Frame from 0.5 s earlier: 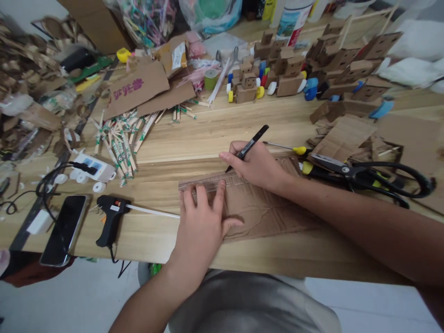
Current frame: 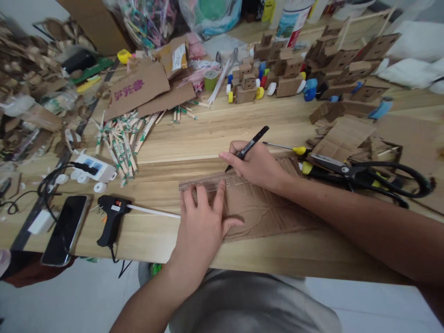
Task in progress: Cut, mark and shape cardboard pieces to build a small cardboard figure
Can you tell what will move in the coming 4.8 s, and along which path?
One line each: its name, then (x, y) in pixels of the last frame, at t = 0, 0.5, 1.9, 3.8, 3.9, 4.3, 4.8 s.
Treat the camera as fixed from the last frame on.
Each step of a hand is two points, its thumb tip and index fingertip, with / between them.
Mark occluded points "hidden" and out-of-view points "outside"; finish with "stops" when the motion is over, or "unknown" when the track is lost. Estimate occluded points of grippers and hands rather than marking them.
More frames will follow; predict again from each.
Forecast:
clear plastic ruler: (223, 180) (222, 180) (226, 185) (241, 171) (242, 170) (244, 167) (245, 164)
rectangular brown cardboard sheet: (248, 202) (248, 202) (248, 207) (267, 256) (268, 256) (269, 258) (275, 252)
black marker pen: (248, 148) hidden (256, 187) (294, 148) (292, 148) (283, 144) (279, 143)
left hand: (238, 219)/(221, 182) (237, 211)/(219, 182) (241, 251)/(227, 221) (228, 247)/(224, 241) (223, 244)/(224, 241) (212, 239)/(231, 219) (249, 246)/(242, 207)

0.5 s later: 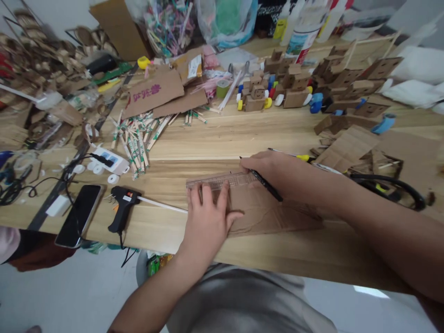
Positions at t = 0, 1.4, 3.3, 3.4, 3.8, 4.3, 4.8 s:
clear plastic ruler: (228, 180) (231, 185) (247, 173) (247, 172) (249, 169) (251, 167) (253, 165)
rectangular brown cardboard sheet: (250, 203) (251, 207) (267, 253) (268, 253) (268, 254) (274, 251) (246, 252)
black marker pen: hidden (261, 188) (298, 154) (296, 153) (288, 150) (284, 148) (282, 151)
left hand: (240, 211)/(225, 182) (242, 248)/(230, 219) (230, 242)/(226, 237) (225, 239)/(226, 237) (215, 234)/(234, 217) (249, 244)/(245, 207) (231, 226)/(231, 207)

